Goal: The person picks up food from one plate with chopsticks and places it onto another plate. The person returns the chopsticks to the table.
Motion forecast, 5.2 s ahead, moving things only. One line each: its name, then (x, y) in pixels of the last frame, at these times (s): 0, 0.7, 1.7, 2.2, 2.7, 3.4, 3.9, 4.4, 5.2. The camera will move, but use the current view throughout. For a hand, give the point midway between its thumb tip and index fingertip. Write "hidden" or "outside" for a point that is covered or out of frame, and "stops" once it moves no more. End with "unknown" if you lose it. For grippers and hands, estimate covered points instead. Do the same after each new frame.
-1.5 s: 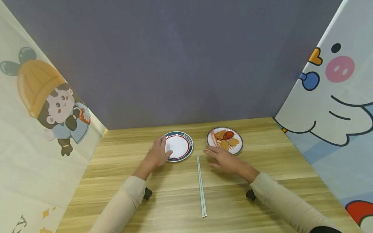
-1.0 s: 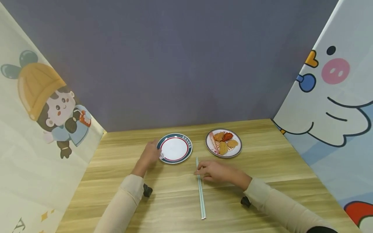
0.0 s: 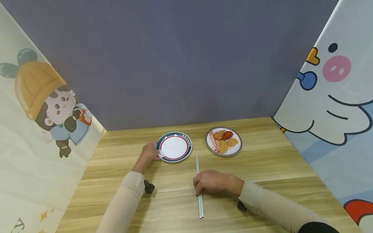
pair of pale green chopsticks: (199, 186) (200, 185) (192, 170) (202, 156) (203, 158) (207, 152) (214, 142) (225, 133) (234, 133)
right hand: (200, 197) (201, 196) (197, 169) (202, 155) (203, 158) (203, 154) (210, 141) (222, 130) (234, 127)

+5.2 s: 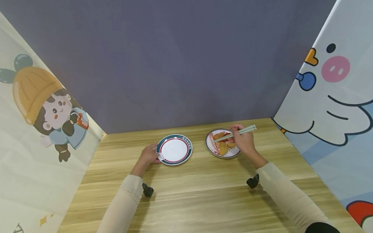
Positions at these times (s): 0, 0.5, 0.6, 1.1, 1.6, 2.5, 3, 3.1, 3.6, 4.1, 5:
pair of pale green chopsticks: (234, 135) (235, 136) (235, 136) (236, 137) (237, 137) (236, 137) (235, 138) (235, 138) (232, 136) (226, 136) (208, 140)
long red and white shrimp: (213, 143) (213, 143) (213, 143) (213, 143) (214, 142) (212, 142) (213, 141) (212, 141) (209, 138) (203, 137) (186, 144)
right hand: (234, 129) (236, 130) (235, 130) (238, 131) (240, 132) (238, 131) (238, 133) (238, 133) (236, 129) (229, 130) (210, 134)

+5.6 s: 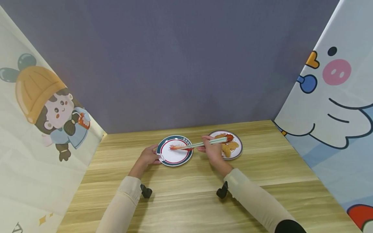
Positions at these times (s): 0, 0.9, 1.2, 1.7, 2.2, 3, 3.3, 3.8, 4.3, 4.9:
pair of pale green chopsticks: (202, 144) (204, 141) (209, 138) (225, 133) (237, 133) (246, 138) (248, 139) (245, 140) (247, 141) (249, 140)
right hand: (204, 138) (205, 136) (210, 132) (227, 127) (240, 126) (251, 131) (252, 132) (249, 133) (252, 134) (253, 135)

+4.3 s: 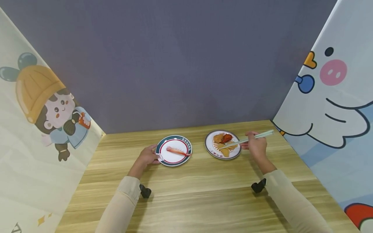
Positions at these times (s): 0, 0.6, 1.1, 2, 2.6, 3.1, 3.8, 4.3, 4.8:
pair of pale green chopsticks: (246, 140) (248, 140) (245, 139) (242, 139) (242, 141) (243, 141) (243, 139) (237, 137) (229, 137)
golden oval fried chicken wing: (224, 151) (220, 150) (217, 149) (216, 147) (216, 147) (215, 145) (214, 141) (208, 140) (201, 141)
right hand: (251, 134) (252, 134) (250, 133) (242, 133) (244, 134) (247, 135) (247, 133) (241, 131) (233, 131)

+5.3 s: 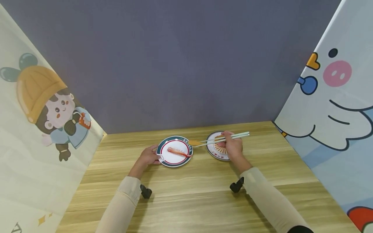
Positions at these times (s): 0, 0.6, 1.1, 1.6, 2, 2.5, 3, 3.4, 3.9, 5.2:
pair of pale green chopsticks: (221, 139) (212, 141) (208, 142) (206, 142) (206, 142) (213, 138) (224, 134) (233, 133) (245, 132) (243, 133)
golden oval fried chicken wing: (195, 143) (186, 145) (183, 147) stops
right hand: (226, 133) (217, 134) (212, 136) (209, 136) (210, 135) (217, 132) (228, 129) (237, 127) (247, 125) (244, 126)

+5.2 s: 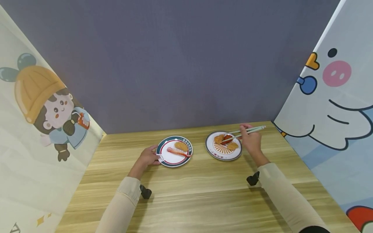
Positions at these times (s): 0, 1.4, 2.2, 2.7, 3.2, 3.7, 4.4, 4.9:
pair of pale green chopsticks: (242, 133) (243, 134) (238, 134) (233, 135) (229, 135) (225, 137) (218, 139) (212, 140)
orange fried chicken nugget: (219, 139) (217, 138) (212, 139) (208, 139) (204, 141) (199, 144) (192, 147) (187, 149)
right hand: (244, 126) (245, 127) (239, 128) (235, 128) (230, 130) (225, 130) (219, 132) (212, 134)

